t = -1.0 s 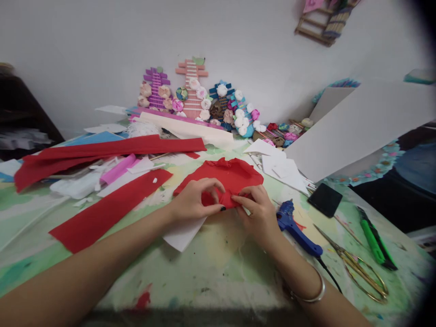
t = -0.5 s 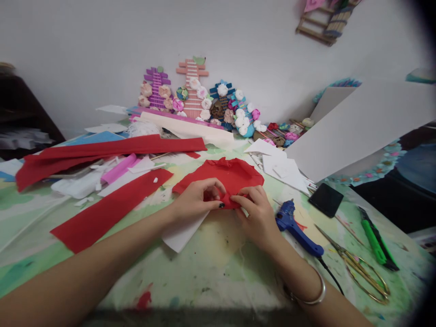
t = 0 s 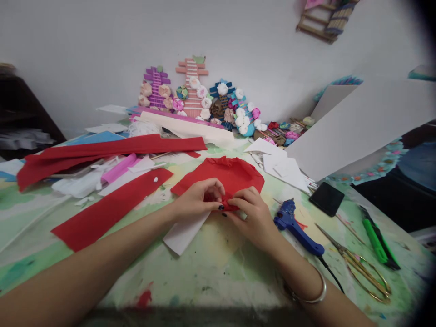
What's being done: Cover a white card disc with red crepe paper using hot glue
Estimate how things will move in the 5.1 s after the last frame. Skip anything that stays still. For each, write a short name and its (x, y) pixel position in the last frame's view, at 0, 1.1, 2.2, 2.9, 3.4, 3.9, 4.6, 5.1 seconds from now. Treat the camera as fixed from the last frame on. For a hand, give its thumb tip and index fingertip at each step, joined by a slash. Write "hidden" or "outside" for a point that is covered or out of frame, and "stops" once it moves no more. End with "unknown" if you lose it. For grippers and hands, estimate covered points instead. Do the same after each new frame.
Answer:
blue hot glue gun: (291, 223) (291, 223) (294, 220) (256, 212) (249, 214) (254, 217) (260, 217) (259, 219)
left hand: (224, 206)/(222, 198) (223, 210)/(224, 214) (213, 210)/(216, 213) (214, 210)/(214, 213) (212, 211)/(211, 214) (212, 209)/(210, 212) (213, 207)/(206, 207) (214, 208)/(201, 208)
right hand: (227, 210)/(226, 206) (239, 201)/(235, 205) (297, 230)/(302, 225) (255, 221)/(251, 236) (246, 223)/(251, 237) (251, 225)/(257, 241) (254, 226)/(260, 242) (254, 227)/(261, 245)

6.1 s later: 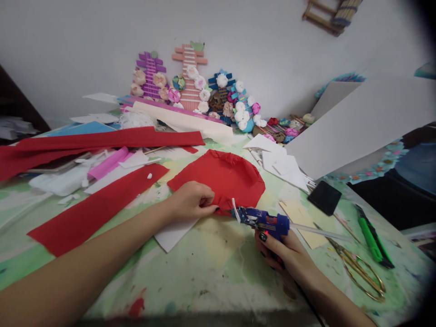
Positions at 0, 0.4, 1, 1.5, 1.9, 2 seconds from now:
blue hot glue gun: (266, 222) (271, 223) (279, 221) stops
left hand: (214, 206)/(201, 206) (214, 204)/(202, 201) (212, 207)/(220, 214) (210, 211)/(219, 216) (215, 211)/(223, 211) (216, 210)/(222, 211)
right hand: (259, 232)/(265, 249) (255, 233)/(258, 239) (260, 231)/(261, 233) (261, 232)/(261, 234) (259, 234)/(258, 236) (259, 234)/(258, 236)

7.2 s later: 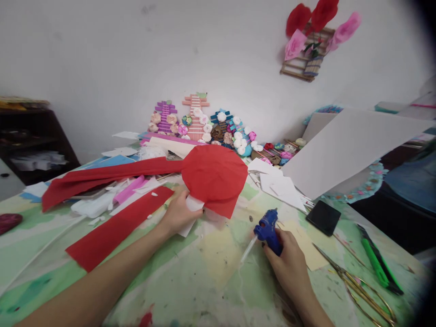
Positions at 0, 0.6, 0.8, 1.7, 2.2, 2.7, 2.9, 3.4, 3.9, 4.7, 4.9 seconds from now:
white card disc covered in red crepe paper: (214, 175) (215, 162) (216, 161) (230, 172) (199, 258) (183, 267) (187, 261) (199, 250) (196, 250) (196, 256) (197, 257)
blue hot glue gun: (268, 231) (278, 223) (278, 230) (292, 251) (292, 251) (292, 251) (292, 251) (292, 251) (291, 251) (290, 229) (298, 230)
left hand: (203, 208)/(196, 190) (201, 205)/(195, 192) (200, 207)/(197, 190) (207, 222)/(206, 206) (185, 181)/(197, 194) (174, 183)/(174, 187) (152, 233)/(147, 239) (192, 315)/(204, 304) (196, 322)/(213, 318) outside (208, 318)/(219, 318)
right hand: (268, 242)/(269, 233) (281, 235)/(279, 224) (286, 240)/(281, 231) (290, 176)/(289, 183) (296, 254)/(284, 254) (237, 324)/(227, 312) outside/(219, 316) (224, 326)/(209, 319) (291, 261)/(291, 243) (288, 239)/(293, 227) (294, 241)/(299, 227)

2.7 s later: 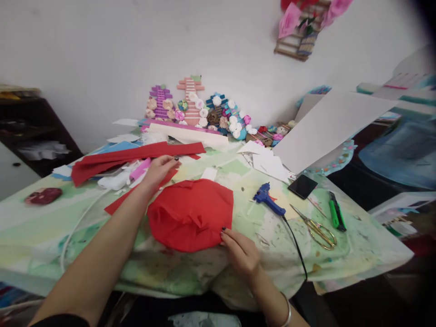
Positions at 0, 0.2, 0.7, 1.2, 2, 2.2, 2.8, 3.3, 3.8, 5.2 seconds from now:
white card disc covered in red crepe paper: (191, 214) (194, 212) (202, 204) (200, 204) (201, 207) (201, 207) (201, 209) (201, 203) stops
blue hot glue gun: (266, 198) (266, 198) (266, 198) (266, 201) (270, 191) (275, 190) (277, 198) (266, 216) (231, 245) (230, 249)
left hand: (179, 160)/(178, 164) (168, 191)/(166, 193) (200, 240)/(208, 233) (203, 243)/(213, 240) (206, 246)/(216, 246) (210, 240)/(217, 240) (207, 242)/(213, 243) (199, 239)/(202, 237) (188, 236)/(193, 233) (191, 237)/(195, 237)
right hand: (229, 244)/(222, 235) (221, 248)/(217, 238) (221, 245)/(211, 240) (268, 210)/(269, 199) (270, 200)/(274, 192) (273, 200)/(278, 190) (271, 202)/(277, 204) (258, 225)/(259, 223) (228, 257)/(239, 258) (229, 260)/(237, 264)

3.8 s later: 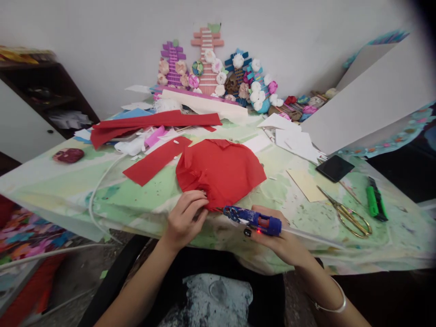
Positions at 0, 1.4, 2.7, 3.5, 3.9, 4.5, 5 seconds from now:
blue hot glue gun: (253, 219) (253, 223) (300, 191) (305, 197) stops
left hand: (204, 206)/(210, 203) (207, 207)/(212, 207) (213, 201)/(222, 198) (221, 208)/(236, 203) (222, 210)/(237, 205) (224, 214)/(235, 210) (223, 206)/(233, 202)
right hand: (247, 230)/(259, 233) (248, 234)/(256, 238) (301, 199)/(308, 185) (250, 216)/(244, 213) (248, 215)/(244, 216) (247, 213)/(249, 219) (243, 202)/(242, 211)

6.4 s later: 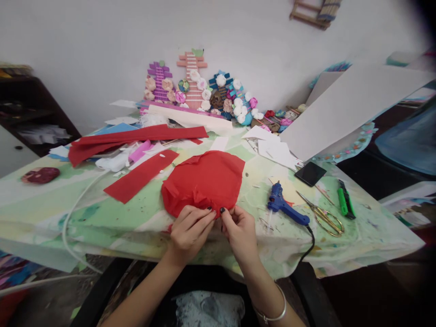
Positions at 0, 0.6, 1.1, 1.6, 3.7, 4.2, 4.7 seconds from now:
white card disc covered in red crepe paper: (204, 183) (204, 182) (203, 182) (206, 182) (195, 168) (192, 173) (193, 174)
gold-handled scissors: (320, 213) (320, 213) (320, 213) (320, 213) hidden (288, 221) (242, 200)
left hand: (212, 216)/(218, 214) (213, 216)/(218, 214) (211, 217)/(216, 214) (209, 219)/(218, 212) (204, 177)/(205, 181) (197, 189)/(185, 199) (206, 194)/(211, 194)

